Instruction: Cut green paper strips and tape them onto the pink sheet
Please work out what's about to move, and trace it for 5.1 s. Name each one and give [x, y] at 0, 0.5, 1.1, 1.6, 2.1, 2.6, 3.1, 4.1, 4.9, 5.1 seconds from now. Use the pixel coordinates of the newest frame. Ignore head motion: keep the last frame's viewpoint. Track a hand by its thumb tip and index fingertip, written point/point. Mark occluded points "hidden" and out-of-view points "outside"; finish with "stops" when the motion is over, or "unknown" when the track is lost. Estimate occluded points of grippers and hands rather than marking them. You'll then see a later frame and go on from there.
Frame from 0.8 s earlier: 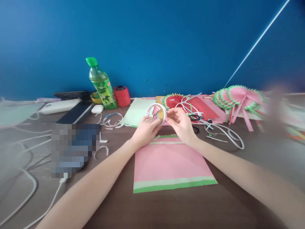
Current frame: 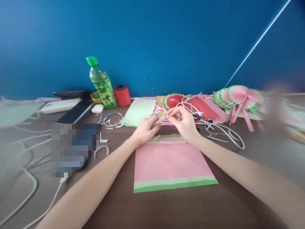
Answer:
white double-sided tape roll: [159, 117] [161, 117] [161, 118] [160, 120] [161, 119] [161, 119] [161, 118] [160, 120] [154, 125] [152, 125]
left hand: [159, 124]/[160, 126] [159, 122]/[160, 128] [160, 123]/[160, 130] [161, 127]/[161, 133] [161, 126]/[163, 132] [157, 130]/[165, 129] [159, 128]/[165, 129] [161, 129]/[158, 135] [155, 133]/[155, 134] [151, 121]/[153, 124]
right hand: [167, 116]/[172, 117] [167, 118]/[172, 112] [167, 119]/[170, 113] [167, 121]/[166, 113] [168, 120]/[168, 112] [170, 119]/[169, 111] [171, 119]/[169, 111] [171, 119]/[168, 111] [177, 107]/[178, 103] [175, 113]/[173, 108]

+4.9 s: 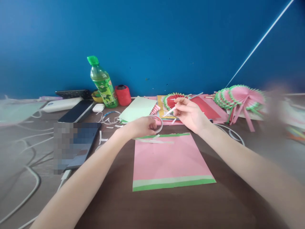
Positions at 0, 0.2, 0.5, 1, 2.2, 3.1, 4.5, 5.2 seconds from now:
light green paper strip: [155, 141] [155, 141] [155, 141] [143, 144] [166, 141] [163, 141] [156, 140] [156, 141]
short piece of white tape: [169, 112] [172, 117] hidden hidden hidden [179, 130] [175, 136] [176, 135]
left hand: [154, 133]/[155, 133] [150, 121]/[153, 123] [144, 112]/[146, 115] [142, 124]/[144, 127] [158, 152]/[165, 142] [167, 131]/[169, 134] [170, 139]/[170, 141] [169, 138]/[170, 139]
right hand: [176, 107]/[178, 103] [174, 112]/[173, 107] [167, 133]/[161, 135] [176, 140]/[156, 141] [195, 152]/[178, 140] [185, 120]/[182, 121] [182, 137]/[180, 137] [180, 138]/[179, 134]

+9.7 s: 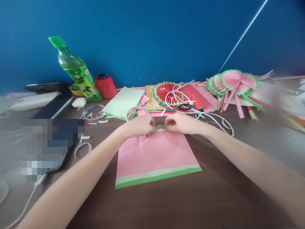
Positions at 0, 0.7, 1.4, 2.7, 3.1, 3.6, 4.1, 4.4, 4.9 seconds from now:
light green paper strip: [141, 135] [140, 135] [134, 137] stops
short piece of white tape: [160, 130] [160, 129] [160, 124] [162, 113] [162, 115] [162, 116] [161, 117] [161, 116] [160, 114]
left hand: [153, 132]/[153, 134] [154, 130]/[152, 134] [154, 125]/[153, 127] [160, 112]/[150, 117] [161, 119]/[152, 123] [159, 118]/[152, 124] [155, 117]/[153, 123] [155, 117]/[153, 122] [155, 115]/[148, 119]
right hand: [167, 129]/[168, 130] [166, 128]/[168, 130] [165, 122]/[166, 123] [166, 113]/[167, 111] [167, 114]/[164, 114] [167, 116]/[163, 116] [167, 117]/[162, 117] [166, 116]/[162, 116] [165, 114]/[163, 114]

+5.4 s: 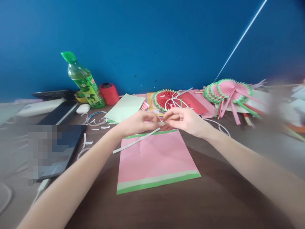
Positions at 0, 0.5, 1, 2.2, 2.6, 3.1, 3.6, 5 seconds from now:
left hand: [158, 126]/[152, 129] [159, 123]/[152, 129] [160, 120]/[154, 126] [160, 124]/[154, 126] [161, 123]/[152, 129] [162, 123]/[152, 129] [159, 127]/[154, 131] [160, 129]/[164, 133]
right hand: [165, 123]/[164, 121] [164, 124]/[163, 122] [165, 122]/[163, 120] [163, 122]/[164, 119] [165, 121]/[166, 120] [167, 122]/[162, 123] [164, 125]/[165, 127] [165, 128]/[165, 128]

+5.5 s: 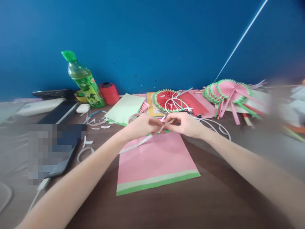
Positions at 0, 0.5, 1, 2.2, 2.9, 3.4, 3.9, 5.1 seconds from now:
light green paper strip: [142, 142] [142, 141] [143, 143] [158, 123] [161, 120] hidden hidden hidden
left hand: [159, 129]/[165, 133] [161, 129]/[165, 130] [161, 128]/[165, 131] [154, 125]/[154, 130] [161, 125]/[164, 129] [159, 127]/[164, 126] [158, 129]/[162, 128] [156, 131]/[160, 130]
right hand: [166, 127]/[166, 128] [166, 126]/[166, 126] [165, 124]/[165, 124] [165, 118]/[165, 125] [166, 124]/[162, 121] [165, 125]/[161, 125] [165, 127]/[159, 127] [163, 129]/[159, 129]

